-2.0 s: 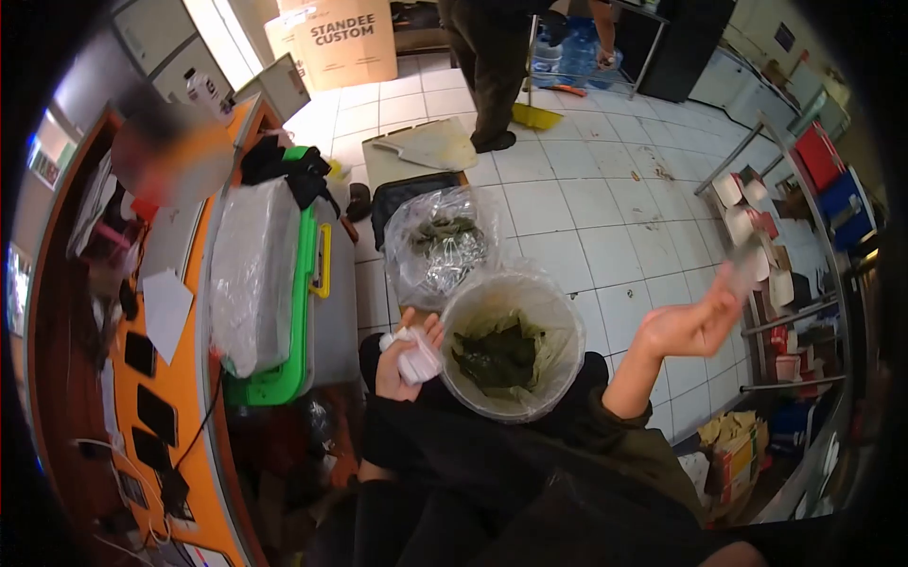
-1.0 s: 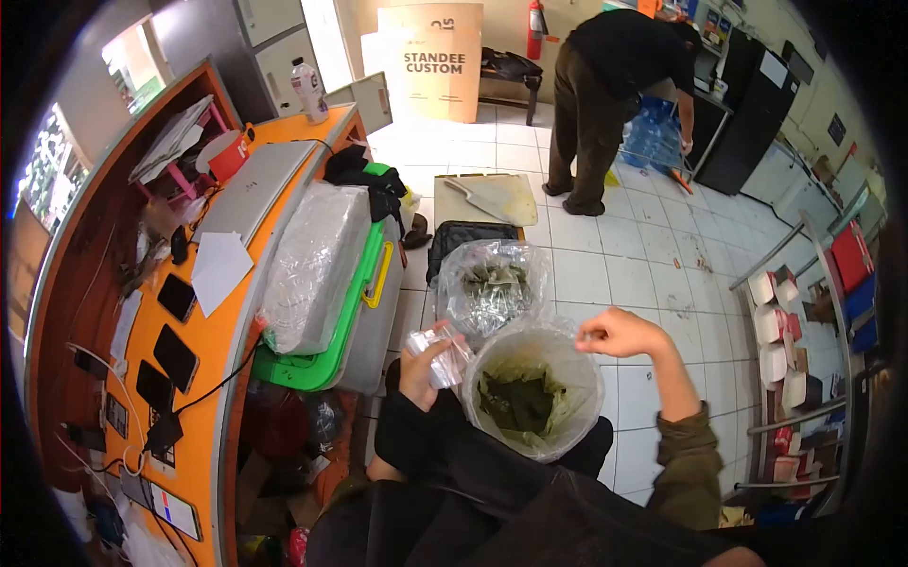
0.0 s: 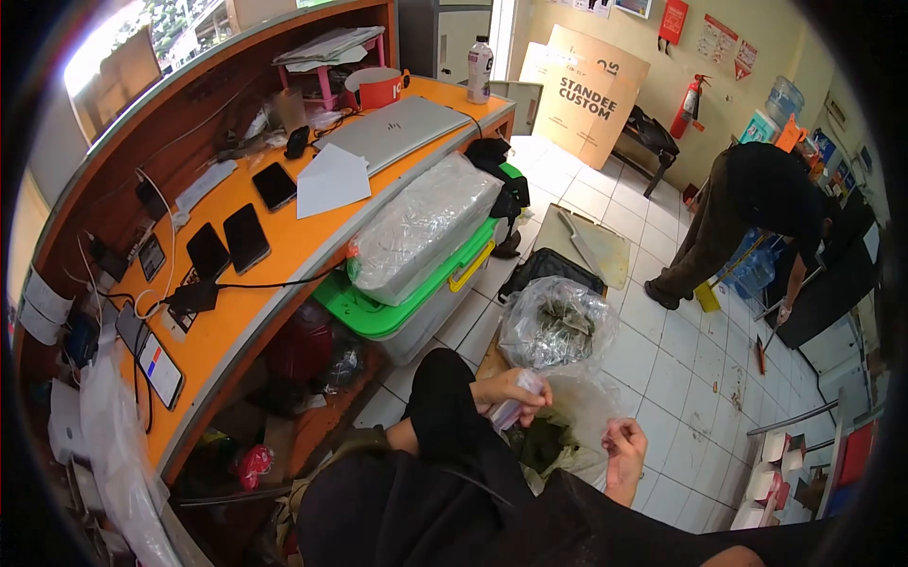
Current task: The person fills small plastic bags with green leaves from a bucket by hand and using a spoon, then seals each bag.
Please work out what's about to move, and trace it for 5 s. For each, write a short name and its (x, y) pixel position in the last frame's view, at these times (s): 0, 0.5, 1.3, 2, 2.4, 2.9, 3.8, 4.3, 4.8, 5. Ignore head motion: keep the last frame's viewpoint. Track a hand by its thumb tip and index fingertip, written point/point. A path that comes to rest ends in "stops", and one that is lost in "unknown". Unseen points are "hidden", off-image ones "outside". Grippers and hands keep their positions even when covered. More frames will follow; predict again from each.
bundle of small clear zip bags: (516, 398) (556, 408) (548, 387) (550, 389) (556, 416) (560, 419) (559, 411) (554, 416) (562, 395) (551, 387)
small clear zip bag: (607, 412) hidden hidden (581, 398) (591, 415) (585, 416) (585, 407) (578, 410) (581, 392) (579, 384)
left hand: (540, 414)/(549, 413) (579, 424)/(578, 416) (576, 392)/(570, 395) (572, 401)/(566, 401) (578, 427)/(573, 420) (575, 427)/(573, 423) (578, 415)/(568, 417) (574, 416)/(566, 420) (578, 394)/(570, 393) (566, 386)/(557, 384)
right hand: (611, 426)/(614, 426) (574, 426)/(580, 426) (780, 534)/(773, 544) (577, 422)/(584, 417) (585, 436)/(593, 437) (573, 435)/(582, 434) (578, 426)/(585, 434) (574, 424)/(579, 436) (585, 397)/(584, 406) (591, 392)/(591, 403)

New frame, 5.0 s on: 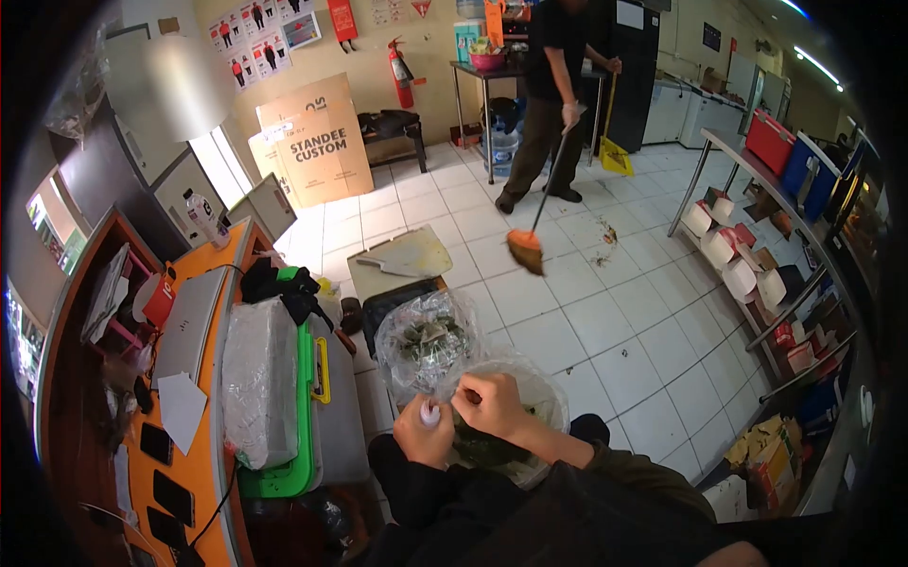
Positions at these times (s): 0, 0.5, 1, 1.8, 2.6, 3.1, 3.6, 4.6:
bundle of small clear zip bags: (431, 414) (425, 402) (438, 419) (334, 436) (406, 431) (448, 426) stops
small clear zip bag: (447, 393) (457, 384) (460, 403) (355, 441) (408, 419) (437, 405) stops
left hand: (442, 402)/(434, 407) (442, 400)/(437, 383) (471, 414)/(454, 384) (350, 435)/(343, 410) (393, 376)/(396, 361) (441, 413)/(444, 396) stops
right hand: (459, 390)/(469, 396) (480, 393)/(490, 395) (477, 394)/(490, 408) (414, 476)/(432, 503) (368, 419)/(357, 425) (492, 437)/(491, 432) (492, 421)/(502, 419) (493, 430)/(496, 435)

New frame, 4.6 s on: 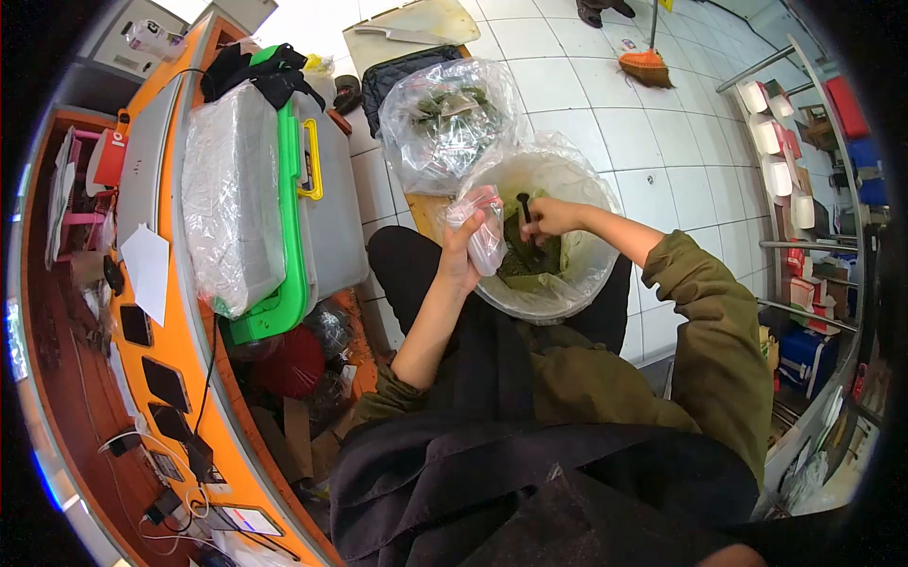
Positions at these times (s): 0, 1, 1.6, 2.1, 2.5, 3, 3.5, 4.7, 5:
bundle of small clear zip bags: (482, 231) (482, 232) (484, 230) (486, 235) (509, 232) (515, 236) (520, 249) (498, 253) (495, 260)
black long-handled spoon: (528, 217) (512, 221) (528, 228) (533, 241) (608, 185) (592, 258) hidden hidden hidden
small clear zip bag: (472, 204) (473, 203) (475, 201) (497, 211) (528, 222) (541, 224) (546, 232) (550, 231) (555, 243)
left hand: (480, 213)/(485, 192) (476, 209)/(482, 191) (478, 209)/(485, 191) (516, 227)/(504, 195) (535, 235)/(519, 207) (540, 241)/(525, 217) (549, 249)/(532, 219) (538, 235)/(533, 228) (531, 237)/(528, 234)
right hand: (524, 234)/(526, 242) (514, 233)/(519, 229) (529, 241)/(535, 234) (534, 255)/(536, 260) (607, 170)/(600, 173) (579, 264)/(575, 262) (570, 245)/(563, 229) (564, 217)/(574, 218) (542, 242)/(546, 236)

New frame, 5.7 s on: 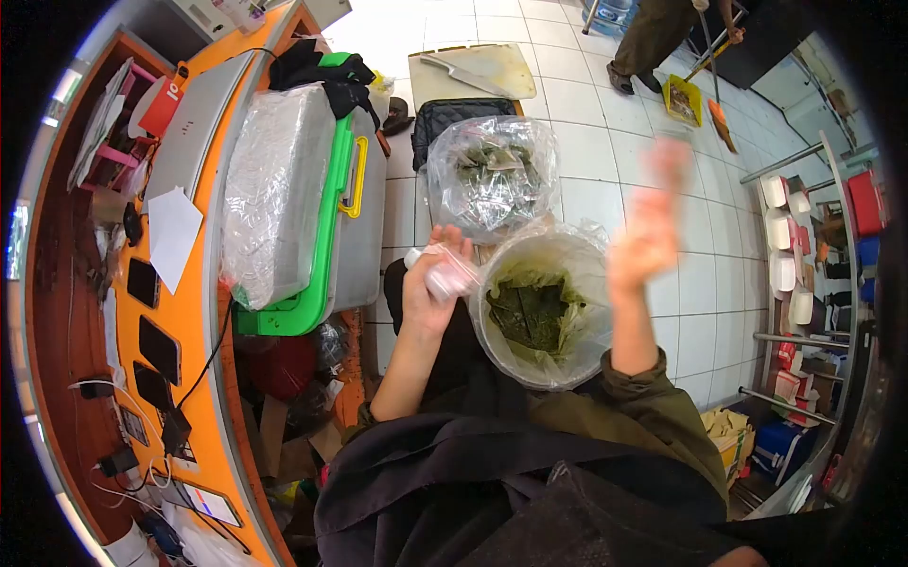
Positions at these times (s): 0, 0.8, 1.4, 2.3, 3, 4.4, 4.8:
bundle of small clear zip bags: (445, 272) (467, 295) (525, 305) (522, 304) (462, 280) (492, 296) (494, 296)
small clear zip bag: hidden (527, 270) (561, 289) (552, 295) (470, 254) (516, 275) (517, 275)
left hand: (438, 251)/(437, 232) (488, 280)/(486, 269) (560, 310)/(550, 306) (538, 290)/(540, 272) (492, 271)/(479, 238) (523, 290)/(517, 263) (525, 290)/(519, 264)
right hand: (641, 197)/(646, 168) (556, 271)/(555, 265) (563, 311)/(570, 309) (572, 308)/(586, 316) (541, 330)/(534, 320) (540, 327)/(551, 327) (536, 325)/(542, 332)

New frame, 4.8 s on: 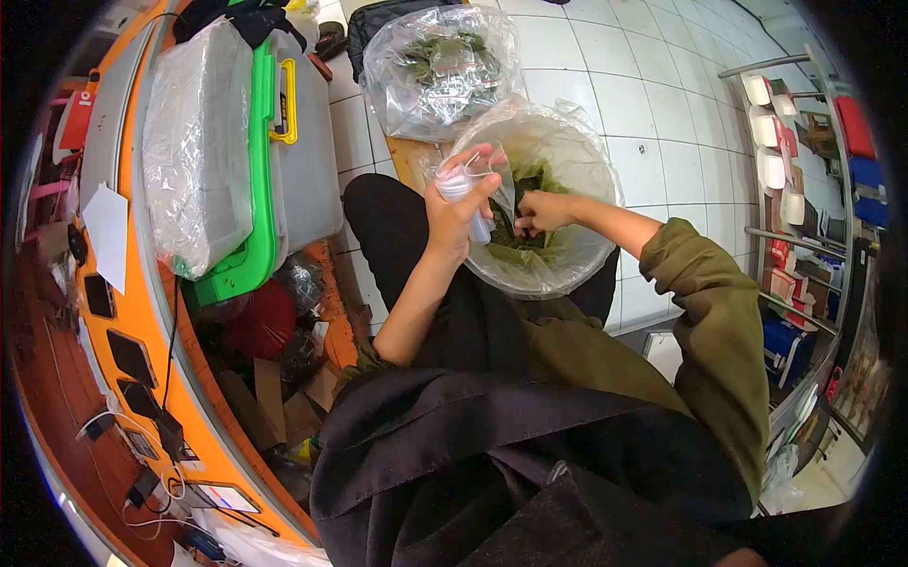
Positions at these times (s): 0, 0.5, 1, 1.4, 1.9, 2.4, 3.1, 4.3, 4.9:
bundle of small clear zip bags: (461, 191) (480, 189) (498, 192) (498, 192) (496, 191) (497, 186) (509, 189) (455, 170) (466, 176)
black long-handled spoon: (519, 220) (562, 163) (570, 233) hidden hidden hidden hidden hidden hidden
small clear zip bag: (485, 162) (507, 168) (524, 182) (529, 181) (533, 178) (551, 177) (557, 197) hidden hidden
small clear zip bag: hidden hidden hidden hidden hidden hidden hidden (489, 151) (518, 146)
left hand: (498, 178)/(486, 150) (519, 186)/(500, 152) (528, 196)/(510, 172) (529, 197)/(509, 170) (537, 191)/(522, 162) (538, 175)/(532, 167) (545, 185)/(542, 185) (447, 129)/(436, 122) (499, 152)/(478, 131)
right hand: (517, 220)/(526, 228) (556, 163)/(552, 170) (569, 225)/(552, 219) (573, 215)/(561, 188) (568, 184)/(565, 179) (574, 164)/(582, 168) (566, 188)/(568, 186) (515, 165)/(512, 159) (547, 144)/(546, 145)

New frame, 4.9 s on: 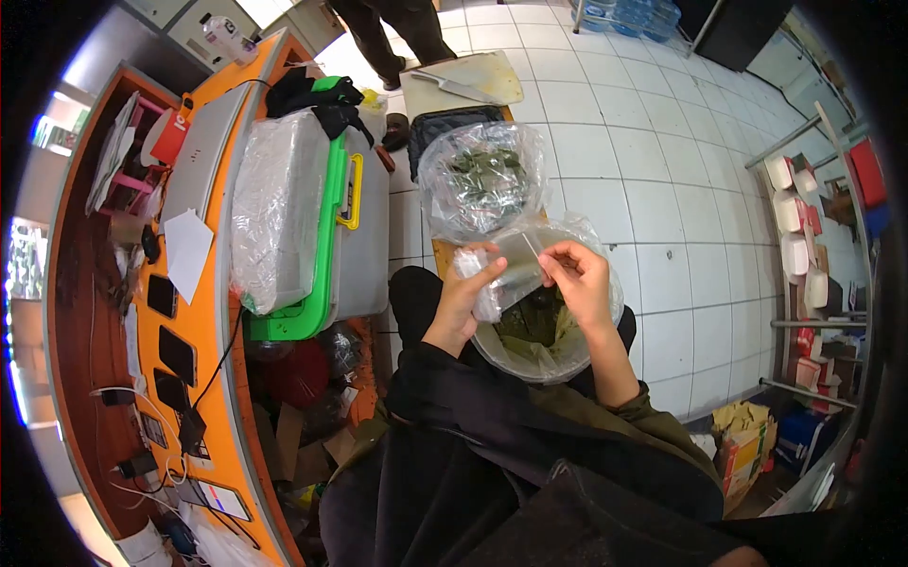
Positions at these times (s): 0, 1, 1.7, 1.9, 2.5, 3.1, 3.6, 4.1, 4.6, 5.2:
bundle of small clear zip bags: (478, 281) (464, 266) (414, 311) (384, 320) (336, 348) (391, 315) (467, 298) stops
black long-handled spoon: hidden hidden hidden hidden hidden (480, 307) (509, 280) (508, 277) (527, 302) (516, 291)
small clear zip bag: (519, 259) (491, 274) (442, 300) (404, 305) (363, 330) (423, 296) (456, 267) stops
left hand: (503, 263)/(491, 245) (499, 279)/(498, 275) (426, 316)/(422, 316) (394, 324)/(390, 326) (345, 345)/(330, 341) (437, 308)/(410, 276) (438, 278)/(466, 258) stops
right hand: (542, 258)/(542, 258) (502, 288)/(510, 284) (438, 301)/(448, 303) (415, 294)/(426, 299) (382, 324)/(398, 322) (522, 252)/(520, 258) (513, 293)/(519, 286) (498, 283)/(495, 279) (529, 320)/(530, 317) (507, 301)/(500, 304)

